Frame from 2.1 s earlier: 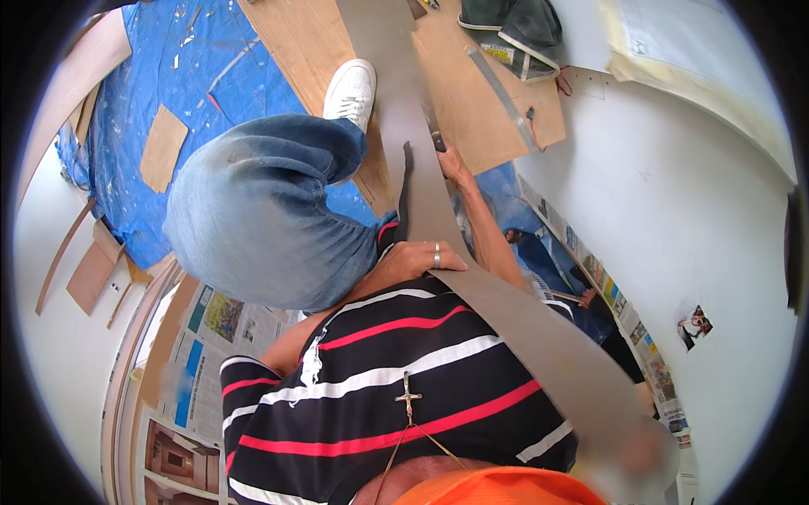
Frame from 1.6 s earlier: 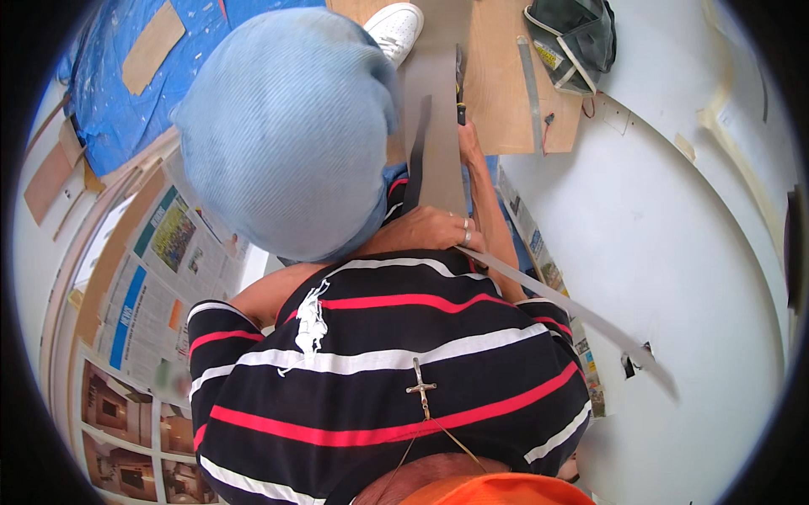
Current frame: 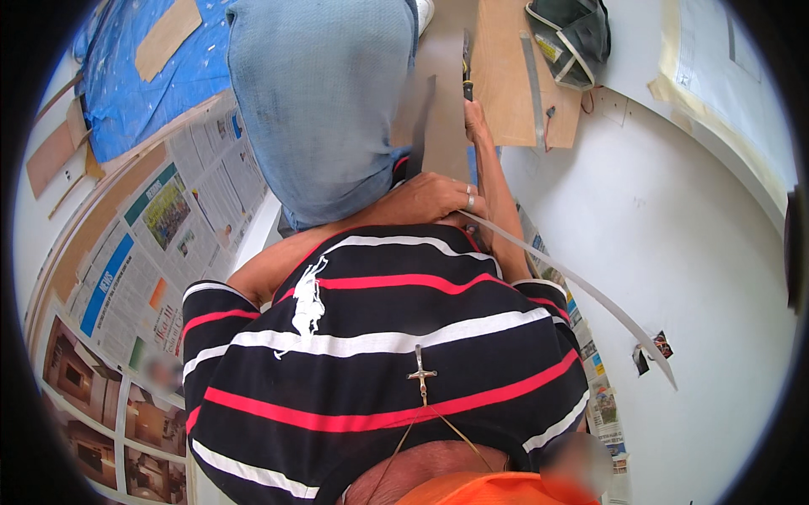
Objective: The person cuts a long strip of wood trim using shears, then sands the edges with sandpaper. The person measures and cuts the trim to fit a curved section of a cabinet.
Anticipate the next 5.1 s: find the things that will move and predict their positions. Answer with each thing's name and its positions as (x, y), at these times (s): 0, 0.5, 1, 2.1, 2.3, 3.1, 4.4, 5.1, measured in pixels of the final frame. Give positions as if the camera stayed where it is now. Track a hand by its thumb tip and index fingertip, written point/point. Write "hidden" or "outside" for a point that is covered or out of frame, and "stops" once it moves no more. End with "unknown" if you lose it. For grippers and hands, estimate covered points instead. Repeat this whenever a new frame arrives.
yellow-handled shears: (466, 71) (466, 70) (465, 69) (466, 66) (465, 64) (461, 59) stops
left hand: (467, 229)/(480, 219) (466, 227)/(484, 217) (468, 224)/(480, 218) (467, 227)/(476, 221) (460, 222)/(474, 219) (464, 218)/(472, 214) (453, 219)/(465, 213) (446, 224)/(470, 214)
right hand: (455, 92)/(449, 103) (453, 91)/(448, 100) (451, 94)/(446, 102) (451, 88)/(448, 100) (450, 86)/(447, 98) (450, 78)/(446, 92) (454, 75)/(453, 89) (449, 73)/(447, 84)

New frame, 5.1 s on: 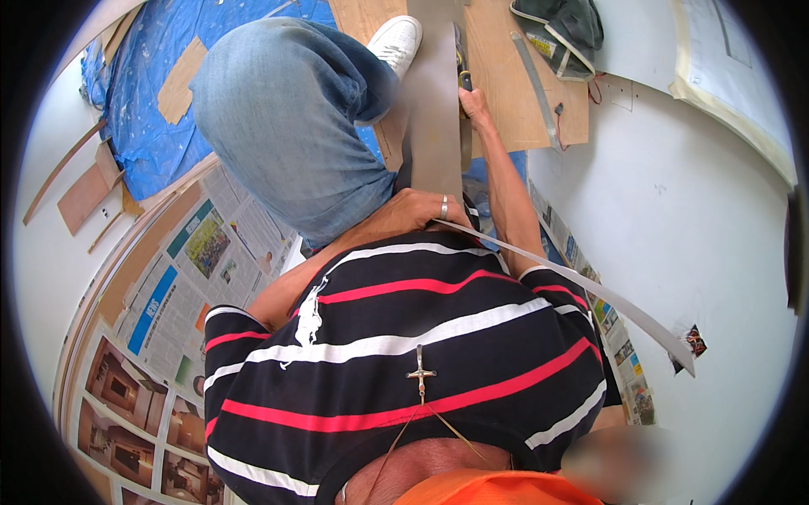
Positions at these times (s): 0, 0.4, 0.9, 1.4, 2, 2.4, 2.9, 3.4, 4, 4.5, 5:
yellow-handled shears: (461, 66) (462, 65) (461, 63) (464, 59) (462, 55) (462, 53) (461, 51) (462, 49) (461, 48) (462, 58) (536, 128)
wide wood laminate strip: (436, 141) (435, 141) (431, 143) (431, 142) (430, 141) (431, 139) (433, 134) (433, 130) (438, 129) (453, 116) (501, 61)
left hand: (448, 239)/(470, 227) (450, 238)/(468, 226) (449, 227)/(464, 224) (447, 226)/(457, 222) (450, 232)/(455, 225) (452, 229)/(457, 222) (452, 231)/(455, 222) (450, 229)/(454, 219) (456, 225)/(457, 213) (444, 177)/(450, 162) unknown
right hand: (452, 87)/(454, 98) (451, 86)/(452, 95) (450, 84)/(453, 97) (452, 78)/(449, 88) (452, 74)/(450, 85) (452, 72)/(452, 83) (451, 69)/(450, 80) (449, 67)/(449, 78) (448, 67)/(448, 76) (453, 71)/(451, 78) (522, 145)/(525, 137)

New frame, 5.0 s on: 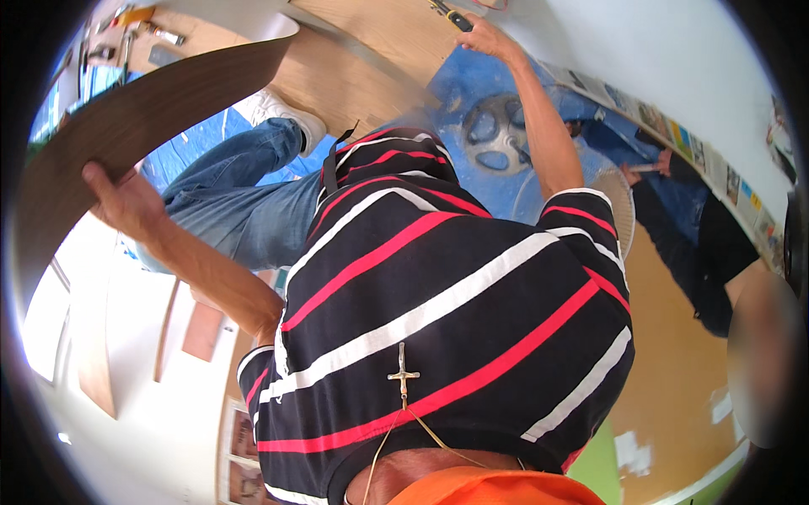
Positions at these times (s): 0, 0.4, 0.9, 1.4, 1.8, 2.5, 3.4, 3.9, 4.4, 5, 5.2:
yellow-handled shears: (453, 15) (440, 59) (421, 69) (392, 58) (382, 58) (380, 61) (333, 63) (349, 97) (354, 103) (332, 107) (333, 114)
wide wood laminate strip: (259, 44) (259, 20) (244, 44) (220, 54) (203, 73) (318, 138) (284, 173) (259, 196) (296, 88) (248, 34) (248, 34)
narrow wood trim strip: (373, 61) (373, 61) (373, 61) (332, 88) (326, 100) (355, 102) (297, 121) (318, 135) (307, 133) (293, 131) (282, 136)
right hand: (455, 40)/(456, 30) (440, 94)/(442, 83) (426, 104)/(425, 97) (412, 94)/(408, 90) (397, 95)/(393, 100) (392, 93)/(391, 96) (359, 97)/(366, 98) (352, 117)/(361, 115) (346, 117)/(346, 113) (328, 137)/(333, 134) (330, 143)/(336, 143)

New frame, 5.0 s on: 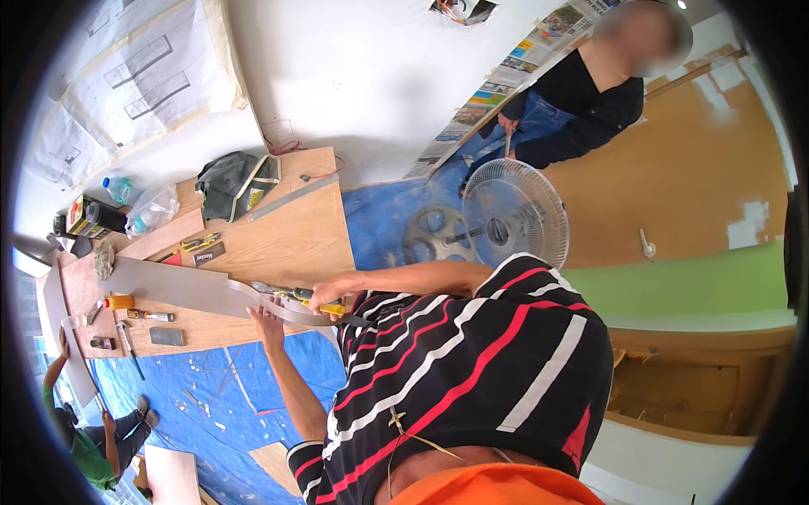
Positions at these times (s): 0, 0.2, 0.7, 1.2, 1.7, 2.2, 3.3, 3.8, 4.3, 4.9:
yellow-handled shears: (303, 295) (308, 300) (308, 294) (269, 251) (242, 227) (234, 233) (228, 231) stops
wide wood laminate strip: (217, 293) (218, 296) (222, 305) (246, 295) (249, 284) (260, 288) (255, 286) (244, 284) (241, 283) (236, 282)
narrow wood trim strip: (288, 313) (287, 318) (312, 313) (315, 274) (320, 263) (318, 269) (308, 270) stops
left hand: (244, 309)/(262, 299) (240, 309)/(255, 294) (251, 291)/(256, 289) (254, 276)/(257, 274) (261, 260)/(263, 259) (264, 261)/(266, 269) (233, 264)/(251, 256) (237, 261)/(253, 250) stops
right hand: (316, 314)/(319, 314) (321, 319)/(325, 319) (333, 303)/(341, 307) (300, 244)/(304, 241) (259, 207)/(250, 200) (249, 204)/(238, 202) (241, 201)/(234, 200) stops

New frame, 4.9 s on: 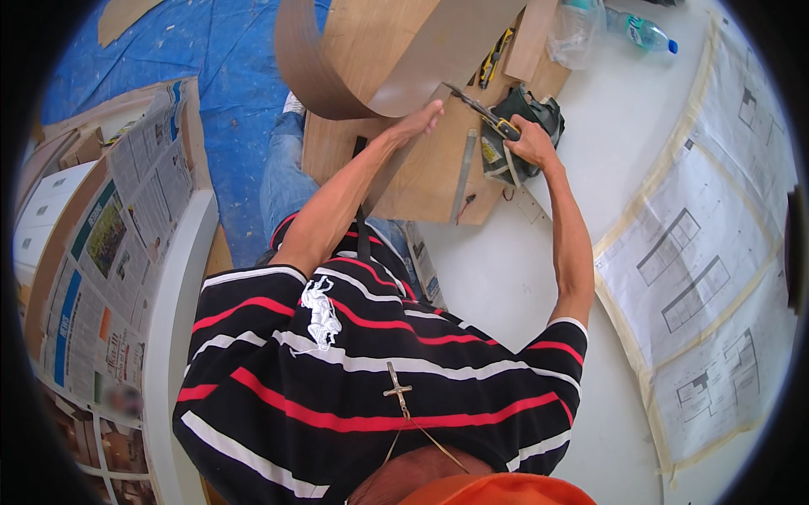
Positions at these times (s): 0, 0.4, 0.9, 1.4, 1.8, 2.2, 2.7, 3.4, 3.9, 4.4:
yellow-handled shears: (488, 116) (482, 118) (465, 123) (444, 133) (452, 151) (437, 166) (451, 158) stops
wide wood laminate strip: (417, 76) (417, 76) (417, 76) (443, 73) (459, 84) (451, 118) (407, 132) (387, 133) (415, 106) (399, 160)
narrow wood trim strip: (384, 177) (388, 193) (345, 186) (344, 166) (364, 217) (368, 237) (333, 215) (344, 161) (343, 194) (357, 163)
left hand: (443, 102)/(442, 117) (450, 133)/(451, 141) (339, 122)/(345, 121) (342, 106)/(349, 105) (396, 151)/(398, 146) (426, 201)/(438, 203) (386, 202)/(395, 206) (354, 204)/(358, 202) (401, 165)/(410, 161) (395, 97)/(403, 106)
right hand: (507, 143)/(514, 132) (498, 146)/(504, 134) (467, 151)/(476, 140) (428, 157)/(438, 149) (424, 159)/(440, 168) (427, 156)/(454, 164) (456, 237)/(445, 209) (406, 224)/(392, 205) (415, 194)/(415, 169) (429, 227)/(424, 207)

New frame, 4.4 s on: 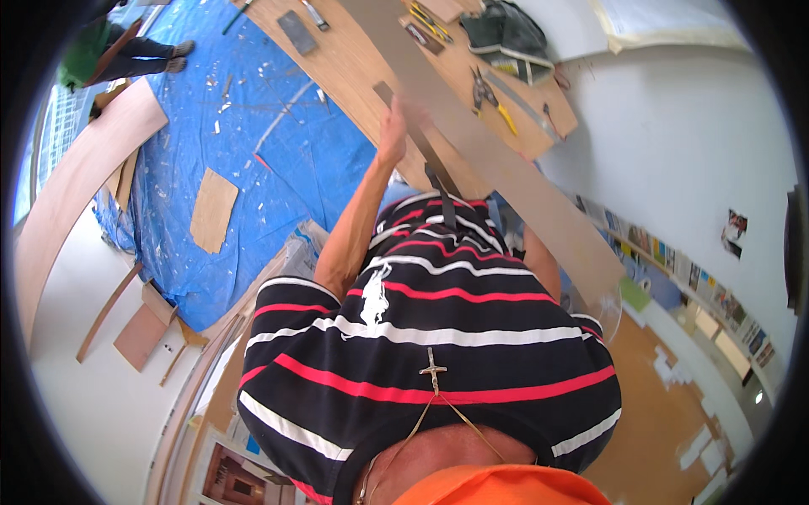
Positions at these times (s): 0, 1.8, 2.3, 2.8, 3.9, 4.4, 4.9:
wide wood laminate strip: (461, 133) (407, 55) stops
narrow wood trim strip: (426, 151) hidden hidden (344, 0) hidden (512, 23) (365, 41)
right hand: (529, 155)/(514, 146) (469, 114)/(461, 61) (518, 131)/(508, 125) (580, 218)/(576, 212) (493, 101)/(543, 68) (489, 105)/(476, 89) (460, 139)/(450, 129)

